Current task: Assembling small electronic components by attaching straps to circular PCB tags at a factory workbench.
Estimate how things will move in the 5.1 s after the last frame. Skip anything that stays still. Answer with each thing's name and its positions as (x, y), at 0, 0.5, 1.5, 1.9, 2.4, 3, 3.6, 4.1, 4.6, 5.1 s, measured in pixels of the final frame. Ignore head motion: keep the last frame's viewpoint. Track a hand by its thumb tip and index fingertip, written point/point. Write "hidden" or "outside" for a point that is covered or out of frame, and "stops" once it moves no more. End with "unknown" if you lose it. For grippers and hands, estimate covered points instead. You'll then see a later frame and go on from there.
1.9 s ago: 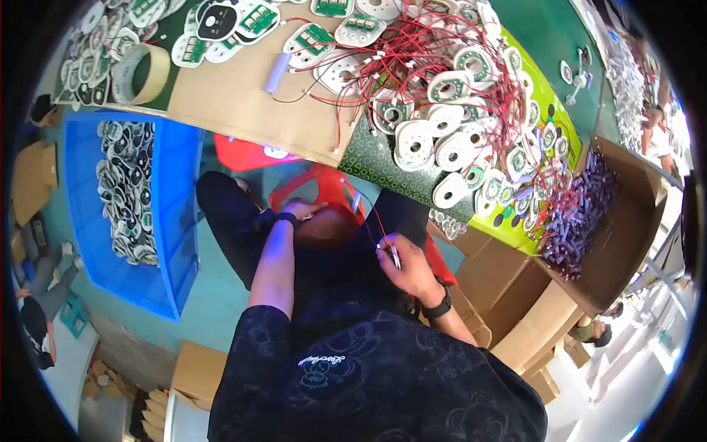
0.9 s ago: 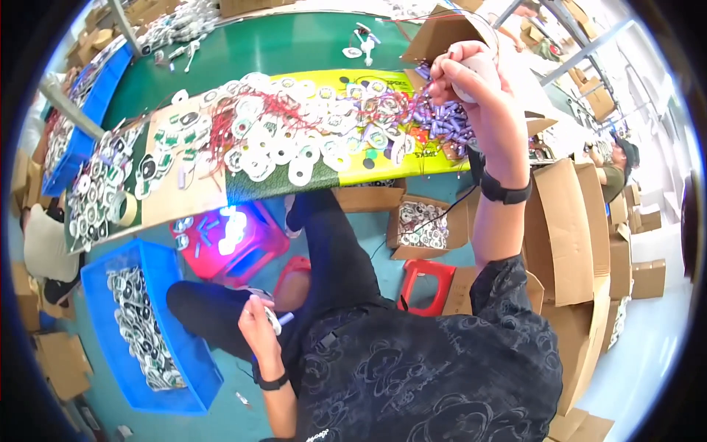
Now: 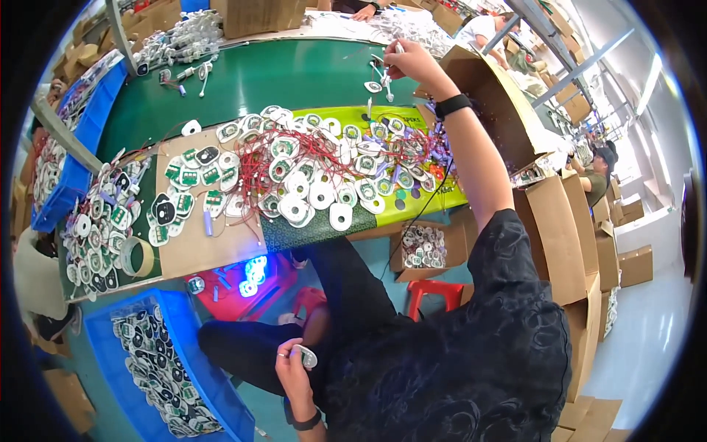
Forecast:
white LED ring module with wires: (398, 50) (370, 81) (402, 285) hidden hidden hidden hidden hidden hidden hidden
white PCB tag with wired battery: (305, 356) (324, 331) (366, 329) (355, 320) (308, 300) (299, 294) (289, 264) (287, 265) (279, 259) (255, 242)
left hand: (295, 347)/(300, 340) (315, 320)/(316, 314) (363, 317)/(369, 312) (360, 309)/(366, 303) (318, 281)/(319, 284) (303, 273)/(299, 271) (281, 267)/(275, 251) (286, 267)/(271, 250) (280, 265)/(267, 249) (243, 248)/(227, 234)
right hand: (382, 58)/(385, 58) (356, 76)/(369, 79) (388, 322)/(385, 311) (376, 305)/(354, 286) (308, 284)/(305, 275) (316, 273)/(312, 264) (312, 265)/(308, 255) (303, 261)/(301, 251) (294, 258)/(290, 252) (294, 249)/(286, 248)

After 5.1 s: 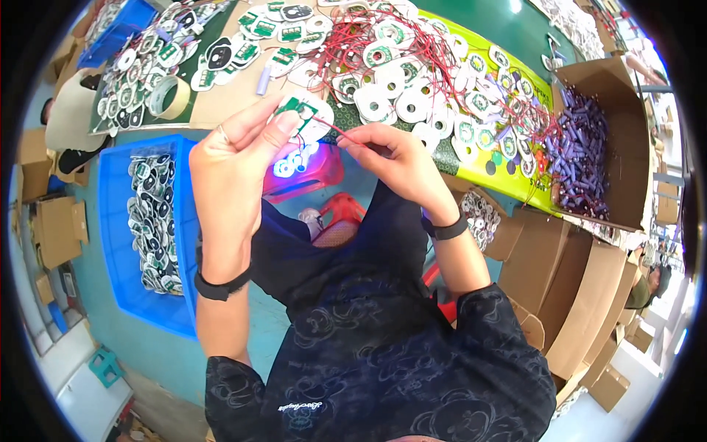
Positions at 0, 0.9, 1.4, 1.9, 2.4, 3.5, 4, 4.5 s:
white LED ring module with wires: hidden (336, 123) outside stops
white PCB tag with wired battery: (305, 115) outside hidden outside stops
white oval tag with green PCB: hidden hidden hidden hidden hidden hidden (331, 125) (346, 161)
left hand: (287, 117)/(277, 94) outside unknown
right hand: (354, 149)/(345, 143) (326, 136)/(326, 97) (414, 169)/(409, 152) (409, 180)/(405, 165) (425, 165)/(415, 157) (421, 159)/(413, 153) (390, 143)/(384, 126) (373, 166)/(367, 157)

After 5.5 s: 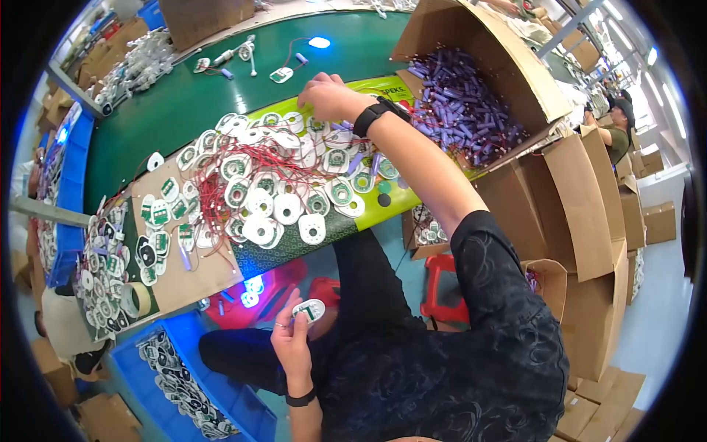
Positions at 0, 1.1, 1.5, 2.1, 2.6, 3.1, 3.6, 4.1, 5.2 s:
white oval tag with green PCB: (308, 312) (311, 317) (318, 311) (323, 311) (346, 140) hidden hidden hidden hidden
purple battery with wire lead: hidden hidden (391, 175) (395, 181) (405, 157) (399, 166) (394, 176) (388, 186) (399, 162)
tangle of wired LED modules and batteries: hidden (378, 133) (378, 133) (378, 133) (382, 131) (384, 133) (370, 139) (371, 143) (393, 144)
left hand: (299, 313)/(296, 297) (303, 315)/(302, 301) (309, 309)/(310, 296) (310, 298)/(317, 292) (357, 140)/(356, 155) (358, 136)/(355, 140) (347, 134)/(340, 134) (359, 141)/(356, 139) (372, 162)/(362, 156)
right hand: (321, 112)/(304, 108) (400, 149)/(400, 141) (390, 182)/(388, 167) (395, 188)/(392, 175) (403, 170)/(400, 154) (406, 165)/(396, 158) (378, 145)/(370, 150) (378, 148)/(371, 149) (400, 139)/(418, 145)

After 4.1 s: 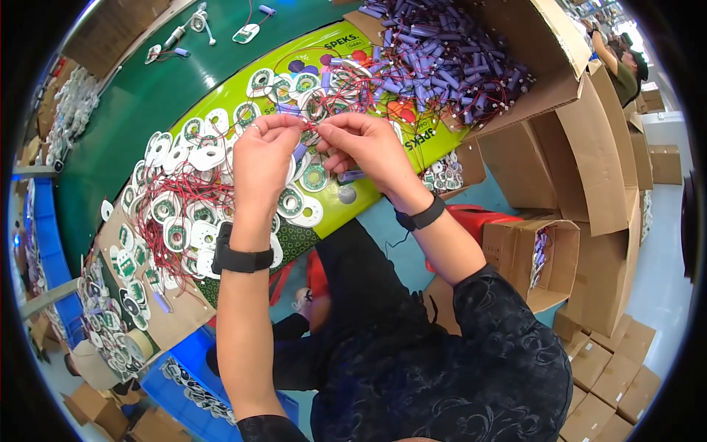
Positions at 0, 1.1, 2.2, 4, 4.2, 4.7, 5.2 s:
purple battery with wire lead: (350, 176) (350, 156) hidden hidden hidden (366, 110) (359, 106)
tangle of wired LED modules and batteries: (310, 130) (334, 134) (343, 100) (332, 98) (332, 98) (337, 98) (341, 106)
left hand: (300, 125)/(298, 122) (320, 153)/(309, 143) (289, 70)/(284, 69) (305, 81)/(312, 77) (308, 86)/(311, 79) (308, 75)/(306, 74) (331, 80)/(332, 77)
right hand: (326, 129)/(320, 131) (346, 121)/(377, 123) (353, 79)/(378, 79) (334, 84)/(332, 83) (337, 76)/(335, 75) (349, 59)/(348, 69) (334, 84)/(341, 67)

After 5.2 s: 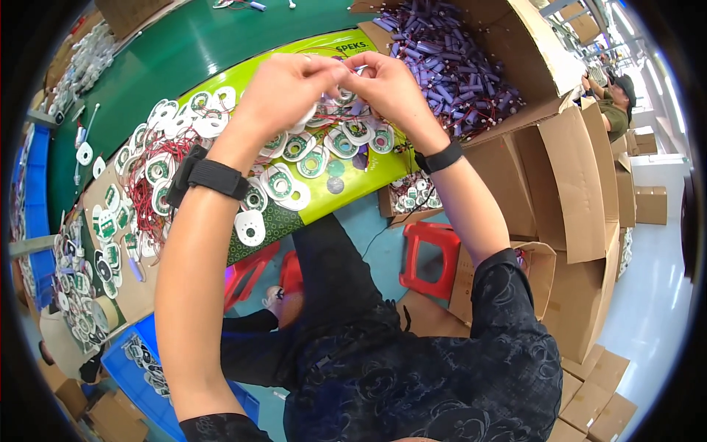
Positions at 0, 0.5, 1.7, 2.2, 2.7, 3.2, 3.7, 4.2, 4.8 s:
white oval tag with green PCB: hidden hidden (279, 105) (294, 124) (313, 129) (304, 123) (302, 128) hidden hidden
purple battery with wire lead: (356, 104) (351, 101) hidden (357, 80) (358, 85) (367, 85) (386, 67) (383, 29) (387, 40)
tangle of wired LED modules and batteries: (341, 99) (311, 101) (309, 104) (337, 95) (344, 105) (343, 103) (343, 106) (343, 96) (341, 102)
left hand: (337, 75)/(336, 74) (258, 78)/(249, 78) (306, 48)/(307, 69) (325, 81)/(316, 95) (337, 93)/(336, 90) (321, 85)/(322, 85) (318, 88)/(320, 86) (309, 87)/(312, 84) (304, 80)/(300, 79)
right hand: (337, 81)/(345, 68) (357, 93)/(346, 66) (326, 116)/(327, 98) (349, 93)/(354, 82) (356, 97)/(363, 77) (363, 88)/(367, 73) (394, 67)/(388, 59) (382, 47)/(378, 36) (395, 37)/(388, 26)

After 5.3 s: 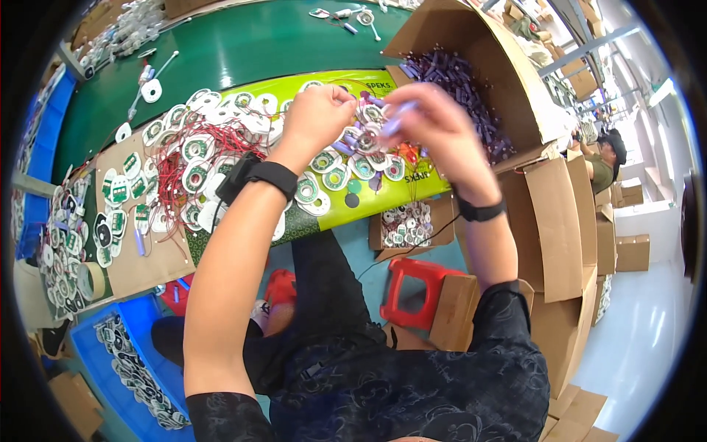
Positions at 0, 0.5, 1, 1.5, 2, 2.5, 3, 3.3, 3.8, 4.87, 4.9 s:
white oval tag with green PCB: hidden hidden hidden hidden (283, 369) (273, 346) (282, 333) (285, 331) (279, 316) (241, 308) (239, 309)
purple battery with wire lead: (398, 118) (514, 46) (514, 44) (451, 231) hidden hidden hidden hidden hidden hidden hidden
purple battery with wire lead: hidden hidden (330, 141) (330, 141) (330, 141) (330, 141) (325, 144) (342, 127) (359, 135) (276, 294) (267, 290)
left hand: (353, 103)/(350, 105) (304, 105)/(303, 108) (310, 112)/(305, 109) (306, 328)/(307, 319) (286, 333)/(287, 328) (260, 312)/(279, 317) (276, 325)/(278, 313) (276, 322)/(281, 312) (270, 308)/(275, 295) (254, 305)/(244, 290) (251, 307)/(241, 291)
right hand: (415, 109)/(402, 100) (521, 47)/(515, 28) (518, 45)/(513, 27) (446, 238)/(450, 225) (440, 243)/(447, 242) (350, 295)/(341, 283) (329, 150)/(329, 139) (351, 132)/(355, 127) (362, 135)/(349, 120) (255, 280)/(247, 272) (258, 279)/(250, 271)

